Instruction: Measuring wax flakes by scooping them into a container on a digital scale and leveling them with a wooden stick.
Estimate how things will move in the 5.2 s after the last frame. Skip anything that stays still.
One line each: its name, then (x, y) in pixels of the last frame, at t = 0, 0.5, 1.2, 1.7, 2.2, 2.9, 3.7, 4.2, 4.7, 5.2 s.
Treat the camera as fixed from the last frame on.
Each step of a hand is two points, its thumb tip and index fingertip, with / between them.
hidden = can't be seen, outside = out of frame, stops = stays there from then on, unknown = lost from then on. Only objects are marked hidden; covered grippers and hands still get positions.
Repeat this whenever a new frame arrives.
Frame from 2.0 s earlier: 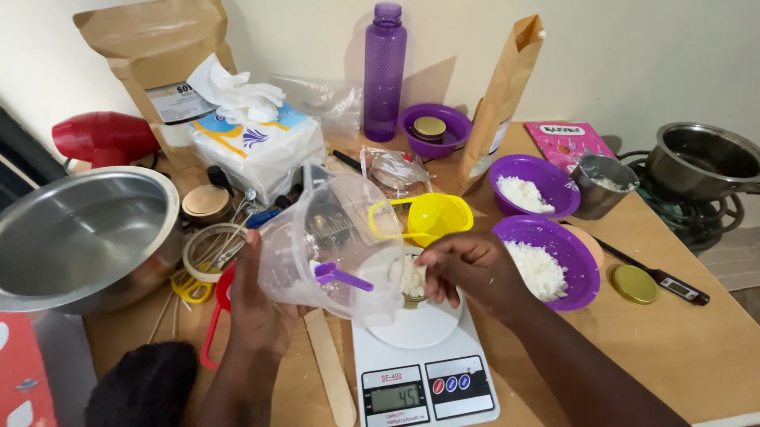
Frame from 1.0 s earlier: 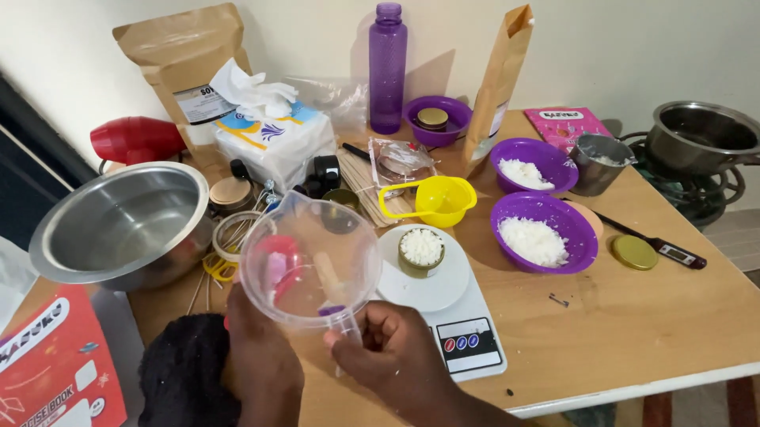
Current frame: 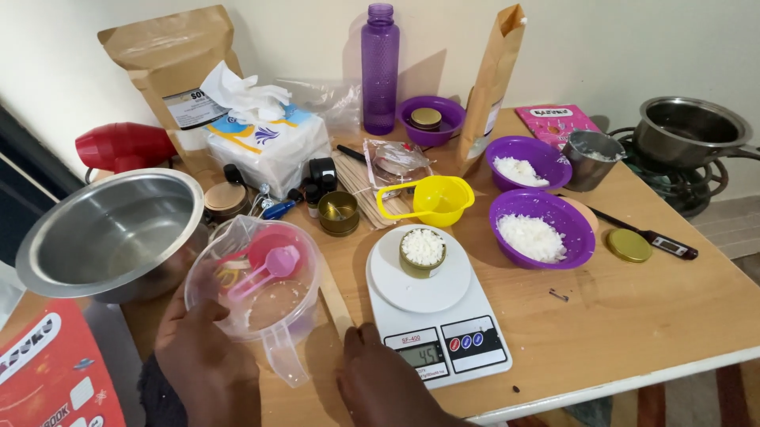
wide flat wooden stick: (338, 308) (397, 261) (481, 192) (469, 169) (464, 171) (455, 159) (341, 154) (337, 161) (329, 167) (286, 180)
left hand: (206, 275)/(208, 272) (206, 273)/(203, 265) (425, 288)/(366, 232) (447, 275)/(399, 209) (402, 228)/(394, 212) (465, 280)/(439, 244) (363, 227)/(369, 240) (360, 229)/(364, 243) (365, 224)/(369, 240) (350, 229)/(356, 237)
right hand: (348, 382)/(350, 348) (365, 368)/(359, 363) (504, 226)/(494, 222) (490, 207)/(482, 202) (485, 205)/(476, 202) (454, 231)/(449, 231) (447, 255)/(436, 253) (456, 244)/(449, 242) (284, 259)/(273, 256) (327, 230)/(325, 222)

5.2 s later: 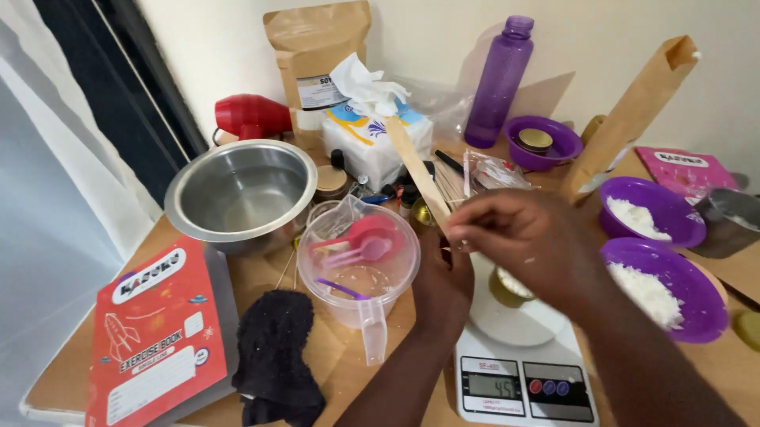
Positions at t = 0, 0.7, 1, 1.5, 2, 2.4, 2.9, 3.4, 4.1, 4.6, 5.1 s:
wide flat wooden stick: (419, 178) (431, 185) (432, 183) (436, 182) (427, 173) (499, 170) (593, 236) (552, 277) (547, 280) (543, 282) (539, 284)
left hand: (453, 237)/(455, 245) (459, 238)/(458, 248) (461, 236)/(461, 250) (469, 228)/(465, 249) (475, 228)/(476, 239) (511, 261)/(508, 279) (541, 302)/(503, 236) (533, 315)/(508, 248) (537, 310)/(508, 245) (535, 304)/(508, 244) (534, 303)/(509, 243)
right hand: (451, 235)/(448, 227) (510, 355)/(487, 325) (522, 347)/(500, 340) (404, 255)/(389, 252) (468, 228)/(460, 205) (507, 233)/(499, 241) (611, 251)/(590, 255) (602, 302)/(579, 271) (597, 302)/(576, 272) (592, 305)/(570, 277) (588, 305)/(566, 283)

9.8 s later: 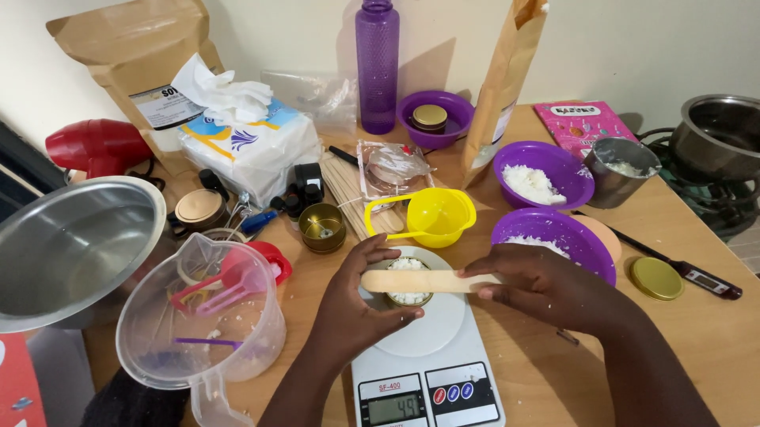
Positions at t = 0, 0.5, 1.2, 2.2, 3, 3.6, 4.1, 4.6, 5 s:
wide flat wooden stick: (432, 281) (427, 287) (426, 285) (435, 276) (435, 271) (442, 275) (475, 279) (496, 291) (474, 286)
left hand: (424, 315)/(383, 236) (422, 314)/(385, 237) (422, 313)/(383, 238) (423, 315)/(383, 237) (420, 313)/(381, 237) (419, 314)/(385, 250) (419, 314)/(387, 252) (419, 318)/(387, 257) (425, 320)/(389, 249)
right hand: (483, 292)/(459, 275) (477, 304)/(449, 287) (483, 294)/(450, 280) (491, 288)/(459, 273) (489, 285)/(458, 268) (492, 291)/(460, 272) (525, 302)/(511, 301) (552, 316)/(524, 292) (527, 324)/(507, 295)

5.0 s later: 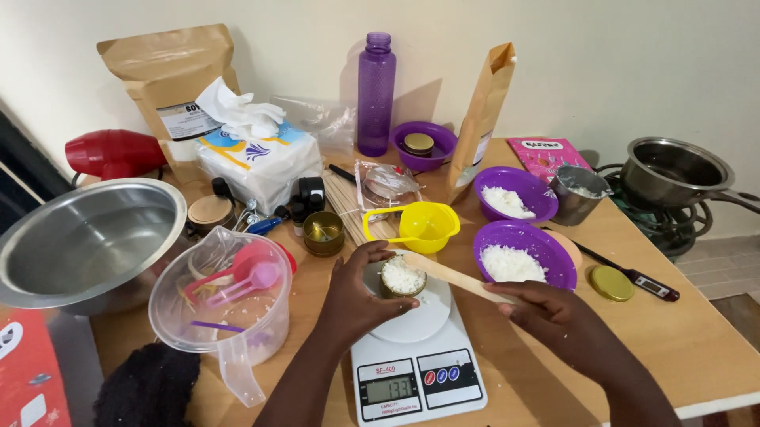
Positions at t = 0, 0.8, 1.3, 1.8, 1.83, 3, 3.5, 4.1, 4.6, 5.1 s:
wide flat wooden stick: (460, 279) (442, 289) (462, 293) (487, 282) (487, 280) (336, 201) (335, 202) (336, 202) (340, 204) (375, 199)
left hand: (418, 307)/(387, 247) (417, 302)/(387, 250) (422, 304)/(388, 246) (390, 265)/(378, 263) (394, 269)/(384, 269) (350, 245)/(352, 272) (349, 243)/(350, 272) (350, 243)/(350, 273) (350, 242)/(354, 270) (346, 253)/(355, 265)
right hand: (505, 308)/(487, 287) (481, 318)/(464, 299) (497, 304)/(477, 299) (500, 305)/(487, 306) (493, 306)/(483, 305) (418, 305)/(421, 286) (440, 300)/(432, 300) (402, 255)/(411, 262) (407, 268)/(404, 262) (408, 275)/(400, 270)

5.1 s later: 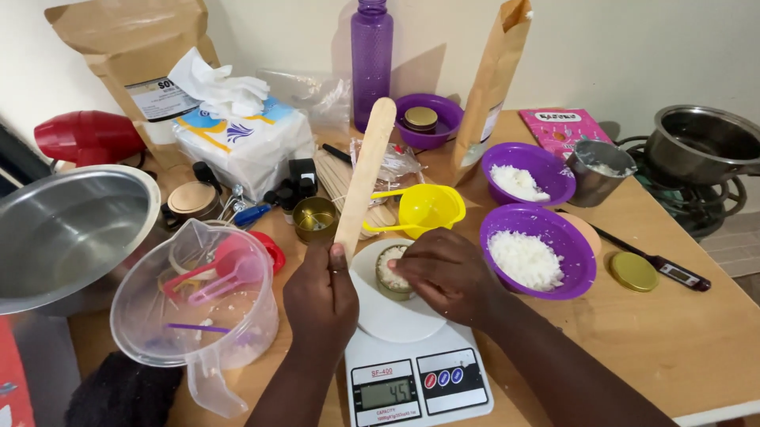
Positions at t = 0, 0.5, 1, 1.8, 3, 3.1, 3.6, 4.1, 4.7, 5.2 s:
wide flat wooden stick: (363, 185) (423, 201) (431, 228) (436, 226) (462, 215) (461, 215) (469, 212) (455, 219) (454, 219) (448, 222)
left hand: (330, 248)/(342, 260) (372, 268)/(370, 268) (401, 291)/(395, 271) (421, 299)/(389, 236) (416, 291)/(393, 240) stops
right hand: (401, 272)/(392, 267) (411, 259)/(423, 235) (409, 262)/(402, 249) (459, 203)/(454, 195) (482, 193)/(480, 182) (481, 192)/(480, 182) (489, 191)/(488, 183) (474, 195)/(472, 185) (474, 195)/(473, 187) (465, 199)/(462, 189)

